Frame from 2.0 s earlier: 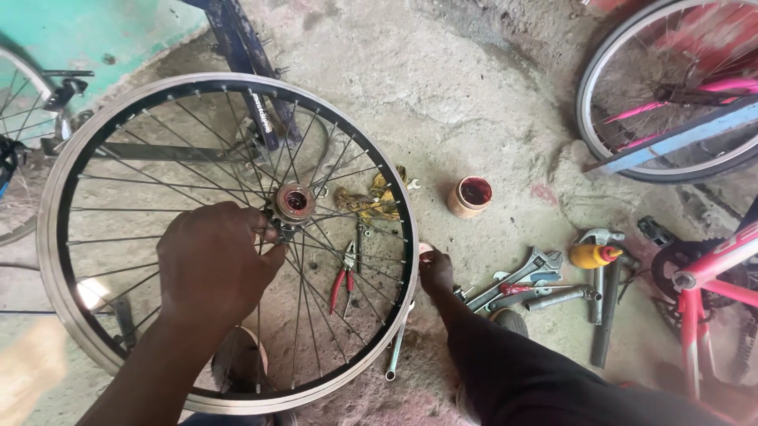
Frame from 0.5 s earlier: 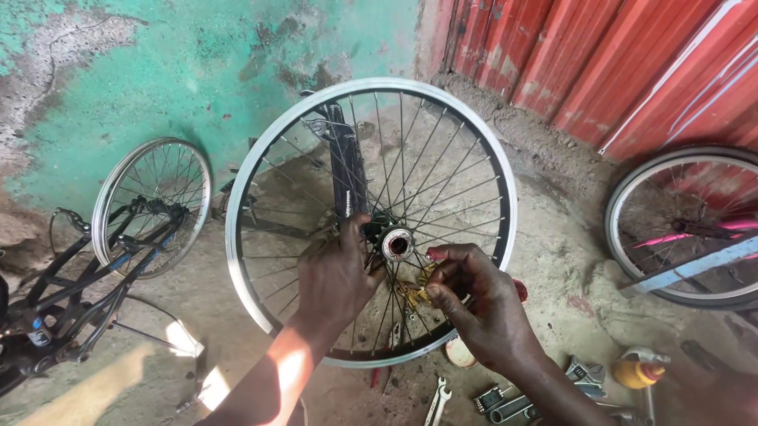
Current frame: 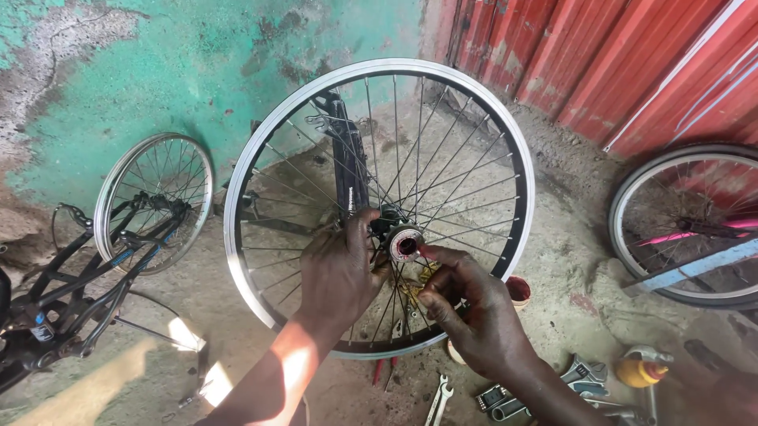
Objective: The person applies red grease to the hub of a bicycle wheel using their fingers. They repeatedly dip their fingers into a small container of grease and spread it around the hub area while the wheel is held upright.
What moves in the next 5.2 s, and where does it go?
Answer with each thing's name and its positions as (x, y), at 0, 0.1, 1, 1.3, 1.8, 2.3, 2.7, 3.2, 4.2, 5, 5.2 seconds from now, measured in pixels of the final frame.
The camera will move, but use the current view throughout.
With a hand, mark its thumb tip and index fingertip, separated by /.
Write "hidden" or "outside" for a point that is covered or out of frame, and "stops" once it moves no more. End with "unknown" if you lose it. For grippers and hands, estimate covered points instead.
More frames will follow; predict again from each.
black and silver bicycle wheel: (380, 209) (379, 216) (388, 230) (390, 235) (392, 230) (394, 229) (394, 239) (394, 248) (387, 241) (379, 229) (377, 227)
left hand: (385, 263)/(375, 215) (389, 265)/(375, 214) (398, 274)/(391, 223) (387, 269)/(397, 227) (401, 279)/(386, 222) (403, 273)/(375, 217) (401, 284)/(390, 227) (388, 287)/(395, 234) (392, 272)/(384, 225) (396, 276)/(384, 221) (391, 271)/(389, 219)
right hand: (424, 294)/(423, 253) (414, 301)/(417, 246) (407, 299)/(415, 258) (404, 302)/(417, 265) (418, 298)/(426, 267) (423, 290)/(445, 243) (405, 307)/(417, 264) (412, 308)/(423, 277) (438, 288)/(457, 252) (414, 298)/(448, 243) (414, 299)/(443, 252)

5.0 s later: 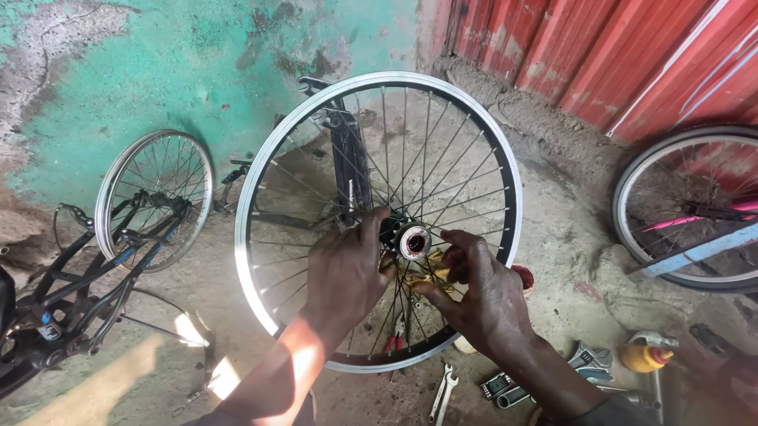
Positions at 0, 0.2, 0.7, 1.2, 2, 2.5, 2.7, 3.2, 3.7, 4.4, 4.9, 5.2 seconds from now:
black and silver bicycle wheel: (379, 221) (377, 219) (383, 207) (385, 207) (349, 233) (252, 218) (203, 272) (219, 256) (352, 186) (382, 233) (371, 237) (375, 240)
black-handled screwdriver: hidden hidden hidden hidden hidden hidden hidden hidden (607, 198) (502, 276) (466, 274) (466, 275)
left hand: (398, 268)/(383, 213) (392, 263)/(389, 210) (381, 245)/(398, 205) (384, 250)/(398, 207) (347, 235)/(353, 222) (295, 243)/(253, 203) (216, 274)/(224, 237) (248, 273)/(235, 255) (358, 207)/(346, 190) (383, 274)/(387, 235) (377, 278)/(384, 247) (377, 278)/(388, 250)
right hand: (415, 290)/(448, 234) (416, 291)/(444, 243) (420, 287)/(440, 255) (416, 288)/(432, 255) (414, 293)/(418, 232) (367, 333)/(372, 339) (304, 361)/(310, 355) (367, 324)/(367, 323) (597, 201)/(564, 184) (503, 275)/(498, 258) (461, 276)/(458, 264) (459, 278)/(460, 268)

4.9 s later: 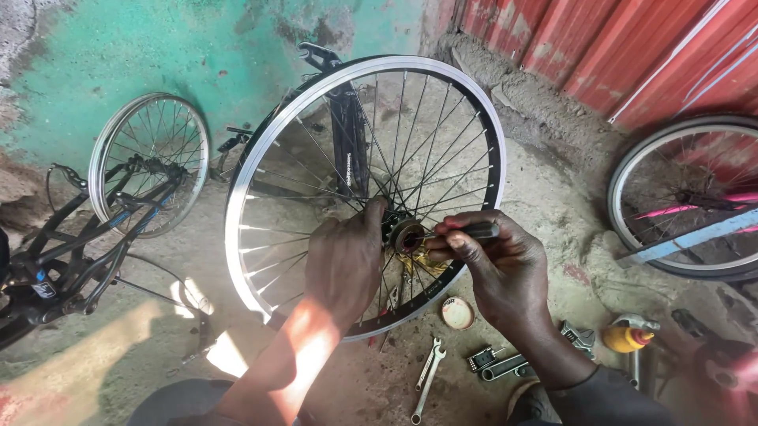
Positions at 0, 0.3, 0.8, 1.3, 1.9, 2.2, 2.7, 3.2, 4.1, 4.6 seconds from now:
black and silver bicycle wheel: (366, 199) (369, 201) (374, 205) (378, 208) (378, 207) (379, 207) (357, 162) (358, 129) (360, 137) (375, 162)
black-handled screwdriver: (457, 233) (458, 235) (459, 236) (457, 235) (460, 230) (459, 230) (483, 216) (493, 218) (470, 221) (472, 204)
left hand: (370, 240)/(378, 208) (370, 239)/(382, 211) (376, 239)/(388, 213) (377, 242)/(392, 215) (376, 240)/(391, 216) (377, 244)/(393, 215) (363, 208)/(376, 179) (353, 187)/(377, 157) (363, 183)/(380, 161) (377, 211)/(400, 187)
right hand: (453, 235)/(450, 224) (451, 237)/(452, 229) (446, 231)/(448, 228) (443, 228)/(447, 229) (450, 221)/(453, 227) (447, 220)/(450, 227) (507, 198)/(476, 206) (509, 215)/(486, 209) (479, 224)/(459, 218) (464, 193)/(460, 200)

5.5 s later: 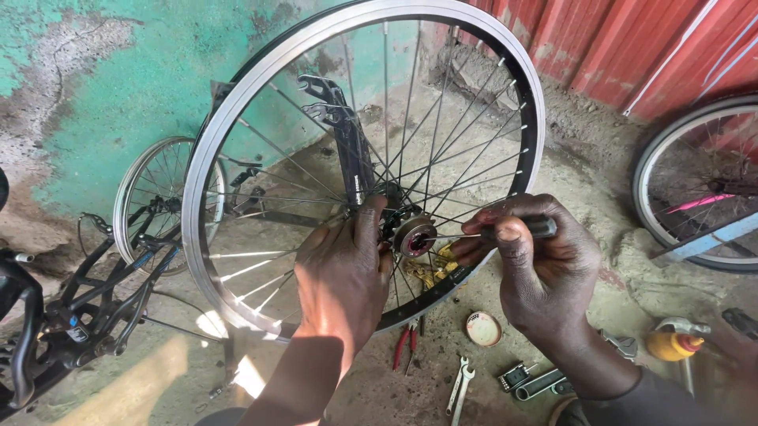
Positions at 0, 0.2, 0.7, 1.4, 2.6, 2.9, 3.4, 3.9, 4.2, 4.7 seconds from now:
black and silver bicycle wheel: (364, 170) (363, 167) (359, 173) (372, 200) (374, 195) (375, 195) (377, 197) stops
black-handled screwdriver: (493, 232) (501, 236) (469, 277) (436, 288) (433, 293) (433, 296) (444, 300) (425, 294) (429, 295) (432, 318)
left hand: (382, 252)/(379, 198) (379, 247)/(376, 200) (379, 251)/(370, 198) (370, 261)/(387, 207) (388, 265)/(367, 216) (383, 266)/(374, 218) (391, 267)/(359, 213) (391, 262)/(375, 217) stops
right hand: (508, 225)/(489, 225) (520, 223)/(494, 226) (430, 273)/(433, 252) (425, 276)/(424, 258) (404, 292)/(404, 253) (401, 292)/(402, 259) (408, 283)/(404, 250) (412, 286)/(411, 245) (413, 288)/(408, 249) (400, 292)/(397, 247)

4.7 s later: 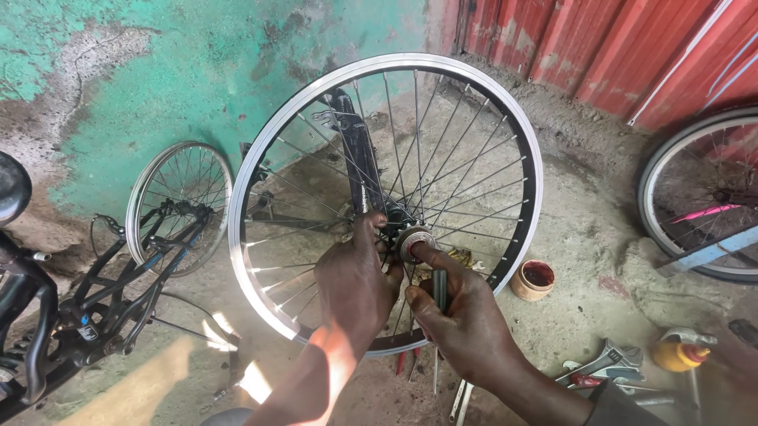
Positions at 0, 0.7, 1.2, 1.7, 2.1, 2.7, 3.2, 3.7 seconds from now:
black and silver bicycle wheel: (385, 205) (389, 202) (395, 213) (390, 224) (387, 223) (386, 222) (386, 226) (389, 220)
black-handled screwdriver: (439, 317) (447, 308) (432, 299) (435, 292) (436, 293) (440, 307) (445, 310) (482, 281)
left hand: (396, 266)/(382, 218) (396, 265)/(365, 239) (395, 263)/(383, 236) (391, 272)/(388, 235) (390, 272)/(388, 232) (390, 266)/(391, 235) (380, 269)/(385, 233) (398, 261)/(367, 230)
right hand: (409, 291)/(406, 248) (409, 291)/(410, 249) (407, 295)/(414, 254) (416, 288)/(414, 258) (418, 285)/(412, 261) (412, 277)/(398, 271) (418, 273)/(408, 259) (458, 242)/(445, 221)

